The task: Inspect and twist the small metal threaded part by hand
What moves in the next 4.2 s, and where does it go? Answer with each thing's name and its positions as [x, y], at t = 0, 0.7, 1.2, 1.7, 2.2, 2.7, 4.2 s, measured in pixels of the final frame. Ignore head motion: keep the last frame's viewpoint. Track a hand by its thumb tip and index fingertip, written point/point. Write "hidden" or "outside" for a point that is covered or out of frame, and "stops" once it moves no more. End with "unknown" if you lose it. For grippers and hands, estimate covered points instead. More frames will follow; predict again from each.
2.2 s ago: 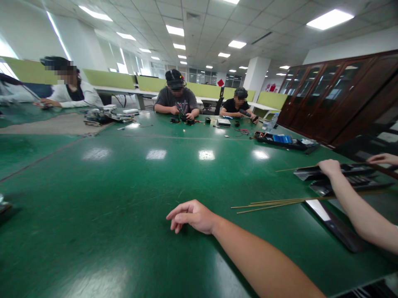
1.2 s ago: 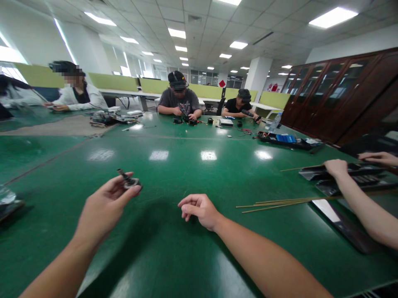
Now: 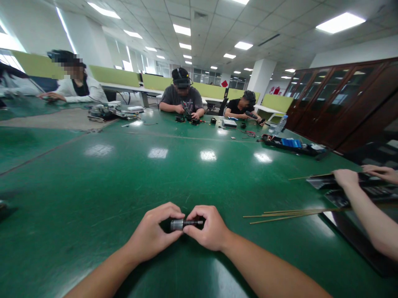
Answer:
small metal threaded shaft with cylindrical head: [185, 223] [185, 226] [184, 225] [183, 224] [181, 221] [181, 220] [180, 215]
left hand: [182, 228]/[185, 219] [181, 230]/[185, 221] [179, 230]/[184, 221] [178, 229]/[183, 219] [178, 226]/[182, 216] [177, 224]/[181, 214] [174, 221]/[178, 210]
right hand: [186, 229]/[189, 225] [187, 231]/[189, 230] [187, 230]/[189, 229] [188, 229]/[189, 228] [187, 225]/[189, 224] [187, 222]/[189, 221] [192, 217]/[193, 218]

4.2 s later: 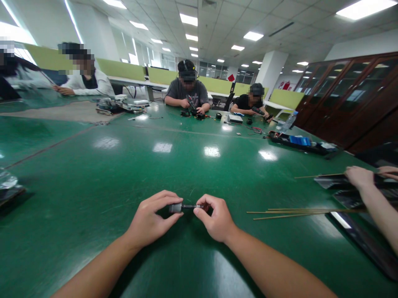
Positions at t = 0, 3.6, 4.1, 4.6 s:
right hand: [197, 209]/[197, 210] [198, 224]/[186, 223] [198, 224]/[186, 224] [199, 209]/[195, 200]

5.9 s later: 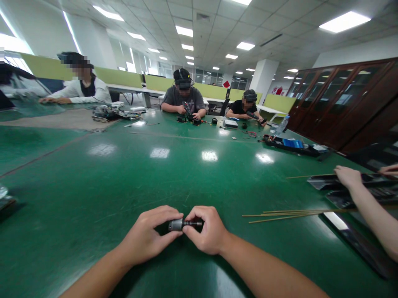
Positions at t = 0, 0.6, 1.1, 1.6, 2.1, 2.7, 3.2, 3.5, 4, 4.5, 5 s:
small metal threaded shaft with cylindrical head: [184, 224] [183, 224] [182, 223] [182, 223] [181, 223] [180, 222] [179, 222] [179, 221] [178, 220] [178, 217] [177, 216]
left hand: [178, 231]/[184, 218] [177, 231]/[183, 219] [175, 231]/[182, 218] [174, 230]/[181, 218] [174, 230]/[180, 217] [173, 229]/[179, 215] [172, 228]/[179, 214] [172, 228]/[179, 214] [171, 226]/[177, 212] [170, 224]/[175, 210] [169, 223]/[174, 210]
right hand: [187, 229]/[187, 226] [186, 230]/[187, 228] [186, 229]/[187, 228] [187, 228]/[188, 227] [187, 227]/[189, 227] [188, 225]/[189, 225] [188, 224]/[190, 224] [188, 224]/[190, 224] [189, 221]/[190, 222] [189, 218]/[189, 222] [190, 217]/[190, 220]

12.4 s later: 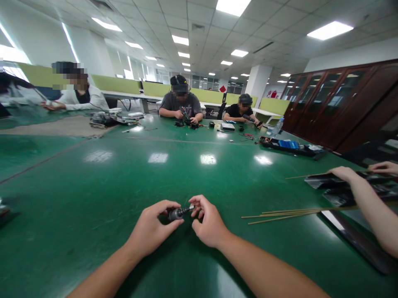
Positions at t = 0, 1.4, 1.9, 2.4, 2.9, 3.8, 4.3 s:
right hand: [196, 223]/[190, 204] [186, 220]/[186, 220] [187, 220]/[186, 220] [187, 220]/[186, 220] [188, 220]/[187, 220] stops

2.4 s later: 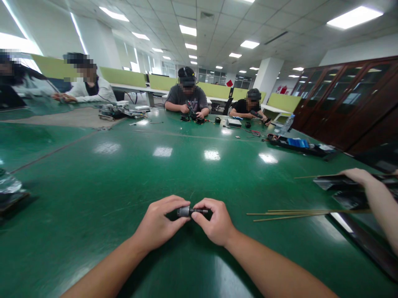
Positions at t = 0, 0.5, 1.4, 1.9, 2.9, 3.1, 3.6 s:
right hand: [195, 214]/[193, 214] [195, 214]/[194, 213] [195, 213]/[195, 212] [196, 212]/[196, 211] [199, 209]/[199, 210] stops

